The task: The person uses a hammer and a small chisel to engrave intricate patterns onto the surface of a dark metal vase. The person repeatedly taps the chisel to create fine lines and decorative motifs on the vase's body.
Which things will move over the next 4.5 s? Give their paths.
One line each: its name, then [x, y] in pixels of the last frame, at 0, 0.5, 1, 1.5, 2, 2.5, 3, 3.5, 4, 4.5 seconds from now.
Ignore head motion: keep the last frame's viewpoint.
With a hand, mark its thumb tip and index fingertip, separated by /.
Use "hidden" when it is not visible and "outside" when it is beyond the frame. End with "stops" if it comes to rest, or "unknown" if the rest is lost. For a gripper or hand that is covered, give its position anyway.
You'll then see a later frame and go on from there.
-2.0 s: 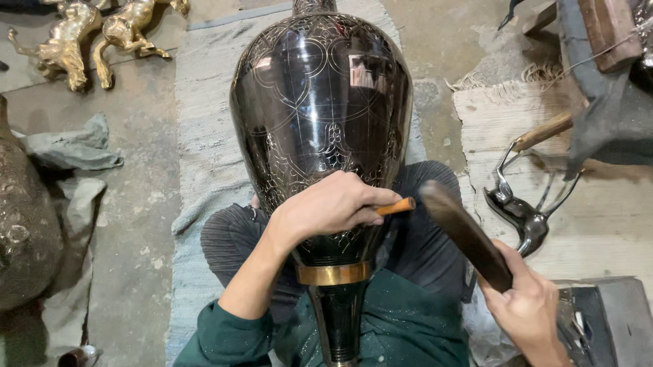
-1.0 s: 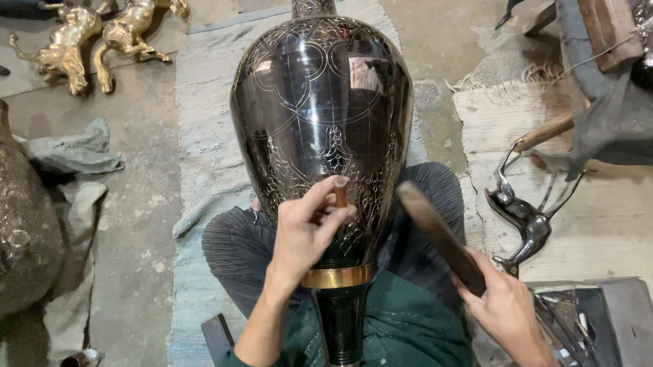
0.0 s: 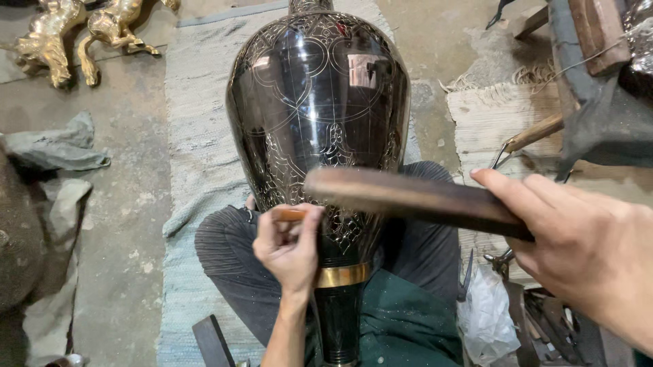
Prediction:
small orange-handled chisel: [294, 215] [230, 205] [234, 161] [238, 185] [243, 209] [332, 207] [336, 211] [358, 219] [310, 224] [309, 228]
flat wooden hammer stick: [454, 205] [422, 285] [413, 283] [413, 283] [414, 291] [455, 268] [442, 227] [466, 212] [425, 207] [412, 199]
left hand: [312, 207]/[301, 207] [239, 202]/[240, 198] [245, 150]/[232, 134] [248, 179]/[267, 172] [250, 210]/[251, 200] [339, 216]/[336, 186] [340, 224]/[341, 193] [355, 231]/[366, 203] [320, 222]/[307, 217] [324, 224]/[310, 217]
right hand: [515, 231]/[487, 175] [416, 286]/[439, 262] [424, 122]/[404, 123] [412, 105]/[407, 94] [398, 244]/[416, 223] [447, 281]/[448, 249] [445, 254]/[456, 230] [482, 238]/[479, 200] [477, 208]/[438, 171] [474, 202]/[435, 166]

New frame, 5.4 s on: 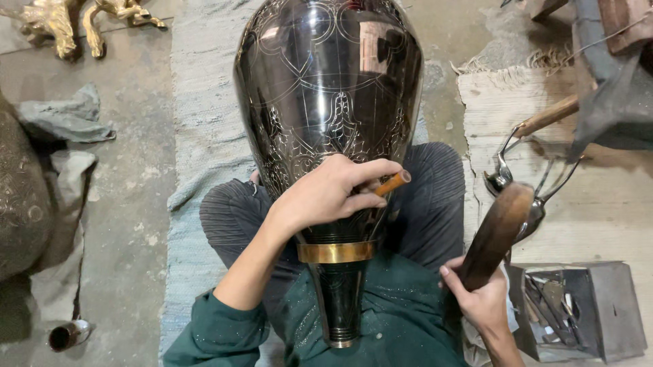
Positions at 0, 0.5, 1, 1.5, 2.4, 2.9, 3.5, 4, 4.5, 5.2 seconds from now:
small orange-handled chisel: [386, 186] [392, 190] [387, 187] [332, 201] [387, 184] [397, 182] [392, 181] [399, 192] [365, 176] [337, 179]
flat wooden hammer stick: [490, 245] [447, 233] [500, 210] [459, 197] [485, 223] [440, 242] [471, 221] [488, 230] [476, 183] [474, 170]
left hand: [384, 203]/[400, 167] [387, 202]/[410, 176] [383, 198]/[400, 170] [348, 193]/[335, 175] [384, 198]/[399, 167] [391, 196]/[418, 162] [387, 195]/[409, 165] [390, 205]/[413, 182] [368, 188]/[369, 156] [352, 180]/[337, 167]
right hand: [442, 268]/[461, 253] [445, 255]/[460, 224] [493, 236]/[499, 188] [515, 206]/[474, 165] [495, 250]/[504, 202] [434, 267]/[447, 229] [474, 246]/[488, 201] [470, 253]/[494, 213] [493, 215]/[485, 163] [504, 195]/[469, 142]

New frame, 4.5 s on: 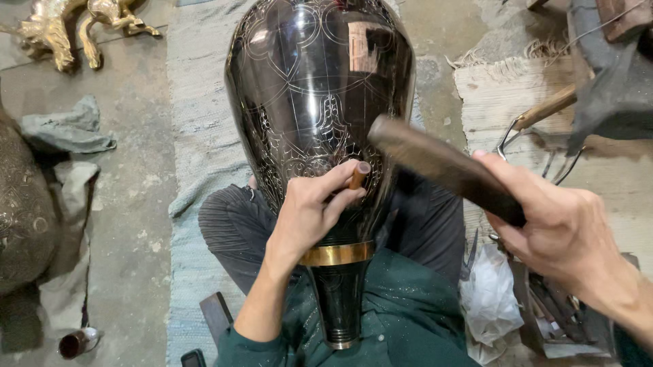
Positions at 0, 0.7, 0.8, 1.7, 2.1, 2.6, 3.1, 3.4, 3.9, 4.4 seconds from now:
small orange-handled chisel: [357, 178] [329, 182] [330, 183] [356, 181] [368, 180] [391, 186] [364, 182] [371, 188] [382, 193] [370, 190]
flat wooden hammer stick: [469, 181] [466, 170] [477, 171] [452, 181] [473, 189] [492, 221] [456, 227] [499, 200] [479, 222] [495, 203]
left hand: [360, 190]/[359, 158] [345, 183]/[328, 170] [348, 185]/[330, 171] [346, 191]/[338, 192] [373, 187]/[375, 159] [386, 203]/[401, 180] [367, 200]/[371, 168] [371, 204]/[383, 175] [377, 207]/[395, 176] [368, 204]/[378, 173]
right hand: [490, 213]/[480, 161] [500, 192]/[462, 139] [510, 177]/[459, 142] [499, 172]/[448, 136] [512, 210]/[482, 157] [476, 250]/[493, 214] [468, 252]/[472, 204] [473, 234]/[486, 188] [489, 245]/[492, 199] [491, 232]/[504, 177]

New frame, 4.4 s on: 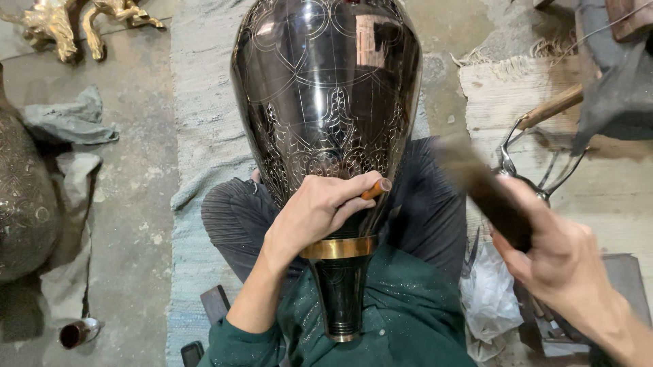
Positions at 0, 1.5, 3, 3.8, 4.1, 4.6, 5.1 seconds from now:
small orange-handled chisel: [371, 191] [332, 195] [391, 197] [396, 188] [401, 194] [376, 171] [339, 199]
flat wooden hammer stick: [496, 204] [473, 174] [475, 238] [431, 238] [457, 237] [475, 230] [484, 187]
left hand: [369, 204]/[380, 174] [346, 195]/[332, 184] [385, 213]/[403, 191] [392, 201]/[416, 173] [392, 205]/[419, 182] [377, 190]/[387, 163] [354, 195]/[335, 187]
right hand: [491, 233]/[504, 178] [492, 184]/[446, 141] [461, 255]/[480, 227] [432, 262]/[445, 221] [452, 250]/[478, 220] [466, 257]/[481, 213] [485, 186]/[456, 156]

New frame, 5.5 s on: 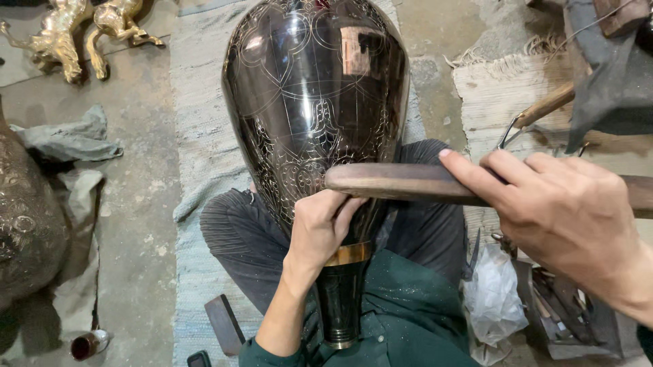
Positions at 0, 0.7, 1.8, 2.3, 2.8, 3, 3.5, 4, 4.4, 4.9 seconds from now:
small orange-handled chisel: [347, 199] [363, 187] [396, 212] [335, 176] [337, 180] [336, 178] [327, 180] [311, 178] [288, 191] [287, 193]
flat wooden hammer stick: [469, 186] [480, 189] [480, 254] [444, 220] [506, 185] [475, 174] [427, 174] [430, 152] [362, 144] [345, 144]
left hand: [357, 199]/[353, 191] [368, 202]/[366, 179] [385, 220]/[405, 200] [339, 193]/[342, 155] [336, 195]/[353, 161] [335, 193]/[346, 159] [328, 197]/[335, 164] [317, 193]/[314, 162] [304, 192]/[285, 184] [305, 195]/[281, 181]
right hand: [488, 189]/[447, 150] [498, 217]/[484, 163] [459, 265]/[481, 232] [448, 246]/[450, 205] [458, 214]/[477, 177] [460, 206]/[458, 155] [455, 193]/[448, 135] [457, 189]/[424, 133] [413, 138]/[344, 110] [415, 153]/[335, 116]

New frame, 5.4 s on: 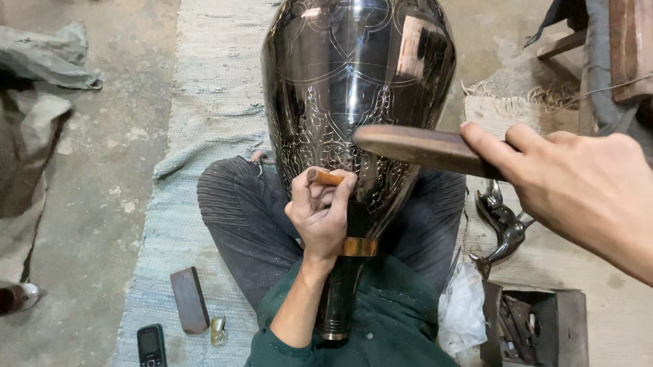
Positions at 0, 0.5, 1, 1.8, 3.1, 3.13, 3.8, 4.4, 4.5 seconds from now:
small orange-handled chisel: [328, 178] [328, 190] [339, 177] [399, 176] [402, 196] [401, 197] [380, 186] [327, 214] [331, 212]
flat wooden hammer stick: [474, 156] [434, 157] [440, 141] [527, 192] [490, 230] [490, 231] [507, 195] [422, 187] [443, 189]
left hand: [347, 178]/[326, 167] [350, 179]/[338, 170] [358, 181]/[342, 166] [394, 194]/[410, 165] [393, 206]/[421, 186] [393, 207]/[422, 186] [379, 202]/[390, 176] [351, 199]/[343, 193] [353, 197]/[348, 192]
right hand: [520, 165]/[473, 123] [492, 158]/[427, 110] [504, 153]/[453, 103] [512, 227]/[518, 176] [496, 239]/[522, 205] [497, 240]/[520, 206] [507, 224]/[505, 171] [493, 181]/[431, 137] [492, 186]/[435, 136]

